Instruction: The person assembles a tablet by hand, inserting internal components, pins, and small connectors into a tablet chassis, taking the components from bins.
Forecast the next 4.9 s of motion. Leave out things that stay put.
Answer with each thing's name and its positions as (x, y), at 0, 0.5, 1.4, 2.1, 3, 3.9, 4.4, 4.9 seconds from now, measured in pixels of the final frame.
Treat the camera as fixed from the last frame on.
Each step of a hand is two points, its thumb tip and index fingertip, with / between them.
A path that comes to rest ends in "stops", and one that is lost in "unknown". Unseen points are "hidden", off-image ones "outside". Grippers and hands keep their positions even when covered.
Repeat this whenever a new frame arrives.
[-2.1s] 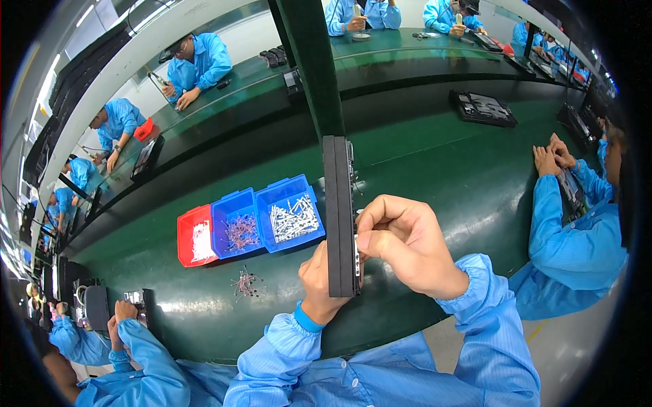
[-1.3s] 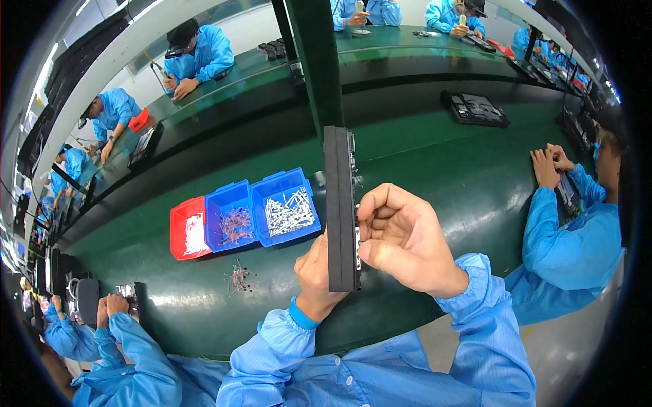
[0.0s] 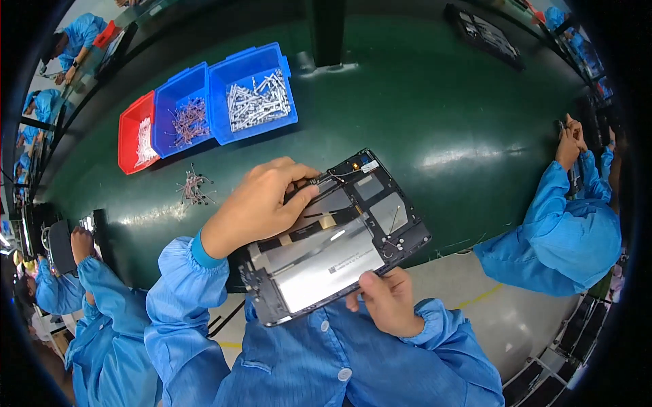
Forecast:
black tablet chassis: (334, 239) (329, 236) (404, 34) (238, 15) stops
black tablet chassis: (486, 37) (486, 37) (486, 37) (486, 37) (436, 7) (445, 109) (380, 191) (371, 201)
small wired microphone component: hidden hidden hidden hidden hidden hidden (218, 177) (363, 207)
left hand: (314, 193)/(316, 169) (311, 184)/(325, 163) (351, 217)/(339, 158) (327, 203)/(331, 176) (339, 187)/(341, 172) (207, 186)/(210, 178) (217, 178)/(217, 171) (358, 216)/(355, 208)
right hand: (362, 274)/(353, 272) (350, 280)/(340, 270) (427, 121)/(445, 91) (462, 51)/(498, 45) (462, 26)/(458, 24) (477, 161)/(463, 177) (403, 288)/(385, 283) (377, 137)/(398, 118)

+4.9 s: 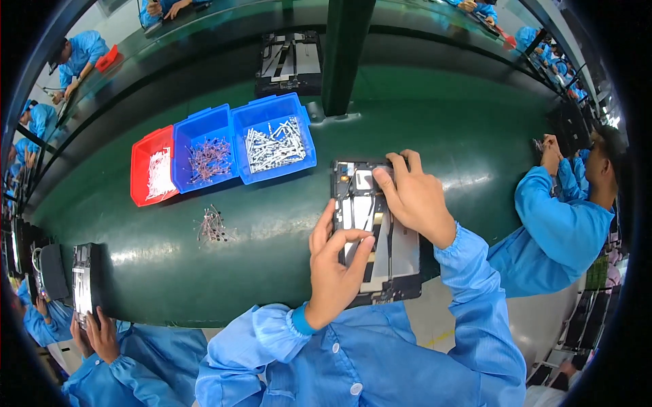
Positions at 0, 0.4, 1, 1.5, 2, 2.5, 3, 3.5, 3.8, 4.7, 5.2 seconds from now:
black tablet chassis: (377, 232) (357, 260) stops
small wired microphone component: (373, 236) (312, 247) (311, 249) (317, 252) (320, 237) (314, 239) (310, 240) (309, 240) (313, 238) hidden hidden
left hand: (369, 244)/(366, 238) (309, 257)/(307, 248) (300, 251)/(297, 244) (312, 254)/(307, 248) (306, 249)/(300, 234) (305, 240)/(302, 243) (305, 241)/(300, 243) (305, 241)/(300, 243) (305, 244)/(300, 243) (318, 239)/(310, 235) (303, 220)/(298, 219)
right hand: (379, 176)/(394, 159) (366, 215)/(378, 184) (334, 260)/(333, 248) (329, 258)/(330, 251) (329, 245)/(328, 238) (328, 245)/(329, 241) (325, 244)/(323, 238) (324, 245)/(329, 241) (326, 245)/(331, 242) (296, 148)/(300, 145) (287, 137)/(284, 137)

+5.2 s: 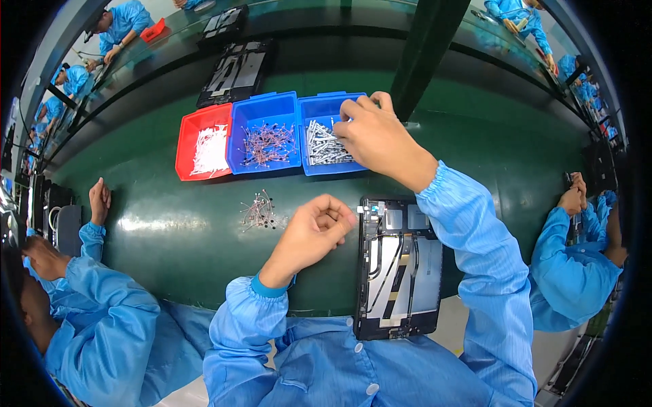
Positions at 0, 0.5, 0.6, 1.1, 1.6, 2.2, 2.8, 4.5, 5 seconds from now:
black tablet chassis: (399, 268) (399, 268) (399, 268) (399, 268) (399, 268) (421, 187) (388, 147) (379, 153) (376, 153)
white button circuit strip: (333, 124) (358, 214) (359, 213) (392, 220) (423, 227) (491, 209) (469, 197) (465, 207) (466, 207)
left hand: (356, 220)/(349, 218) (351, 211)/(350, 211) (349, 209)/(349, 213) (276, 173)/(285, 181) (312, 241)/(300, 216) (430, 224)/(426, 220) (410, 197)/(413, 188) (408, 201)/(408, 186) (410, 201)/(411, 182)
right hand: (350, 136)/(347, 136) (368, 226)/(369, 223) (368, 223)/(369, 220) (391, 211)/(393, 207) (428, 224)/(430, 224) (493, 209)/(493, 210) (475, 196)/(477, 199) (476, 192)/(469, 192) (477, 198)/(474, 174)

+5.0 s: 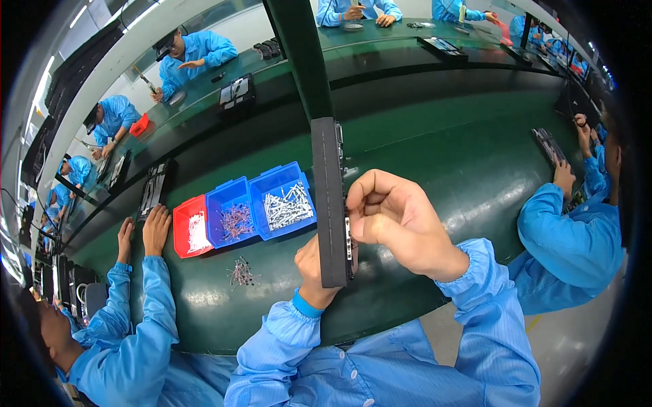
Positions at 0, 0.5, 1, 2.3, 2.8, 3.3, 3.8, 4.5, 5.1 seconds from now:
black tablet chassis: (331, 202) (334, 201) (313, 197) (271, 154) stops
black tablet chassis: (551, 152) (551, 152) (551, 152) (551, 152) (443, 80) (420, 90) (397, 204) (380, 248) (370, 280)
left hand: (352, 239)/(345, 223) (351, 247)/(344, 229) (342, 234)/(336, 233) (362, 266)/(361, 255) (380, 265)/(379, 250) (386, 258)/(386, 245) (268, 276)/(265, 268) (240, 257)/(236, 257) (329, 279)/(328, 275)
right hand: (355, 228)/(353, 208) (353, 245)/(348, 200) (401, 192)/(398, 159) (474, 117)/(483, 113) (477, 111)/(484, 113) (447, 96)/(448, 101) (447, 239)/(449, 260) (429, 251)/(421, 260) (374, 223)/(377, 212)

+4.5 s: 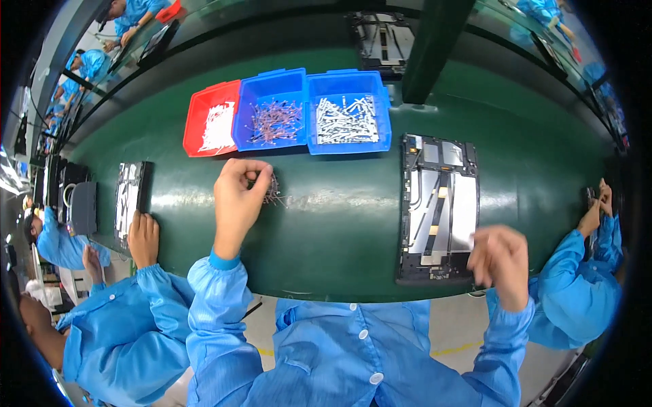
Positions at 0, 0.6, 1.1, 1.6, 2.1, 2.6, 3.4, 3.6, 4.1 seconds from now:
black tablet chassis: (438, 209) (415, 240) (399, 257) stops
small wired microphone component: hidden (381, 223) (394, 254) (372, 244) (366, 242) (366, 241) (361, 224) stops
left hand: (266, 169)/(261, 168) (375, 225)/(374, 220) (387, 255)/(384, 249) (365, 244)/(365, 238) (361, 242)/(356, 238) (358, 241)/(355, 237) (347, 223)/(342, 212) (349, 225)/(345, 223) (352, 226)/(347, 228)
right hand: (489, 235)/(473, 239) (439, 179)/(444, 168) (426, 201)/(432, 188) (424, 201)/(428, 189) (415, 223)/(421, 201) (379, 251)/(382, 244) (374, 235)/(375, 229) stops

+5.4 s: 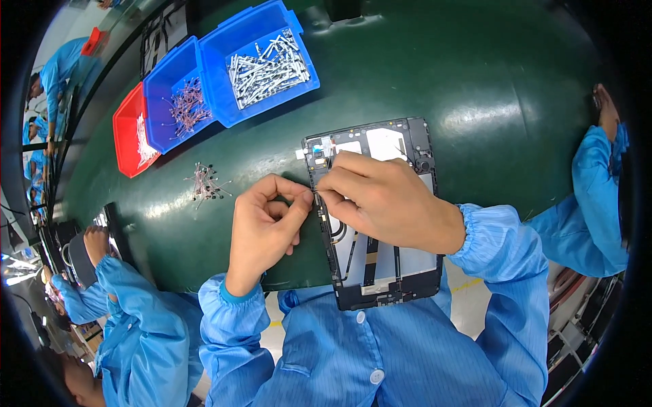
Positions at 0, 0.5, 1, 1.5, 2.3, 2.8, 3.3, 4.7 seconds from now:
black tablet chassis: (375, 215) (375, 215) (375, 215) (375, 215) (375, 215) (375, 215) (375, 215) (358, 67)
white button circuit strip: hidden hidden hidden hidden (284, 153) (313, 169) hidden (584, 162)
left hand: (310, 195)/(305, 200) (309, 197)/(304, 201) (316, 190)/(303, 182) (320, 188)/(310, 179) (292, 173)/(296, 168) (305, 175)/(308, 173) (234, 157)/(239, 152) (358, 124)/(342, 60)
right hand: (334, 204)/(343, 197) (332, 202)/(341, 194) (349, 198)/(352, 189) (280, 68)/(284, 65) (286, 155)/(288, 150) (327, 176)/(331, 172) (338, 163)/(337, 157) (601, 165)/(595, 163)

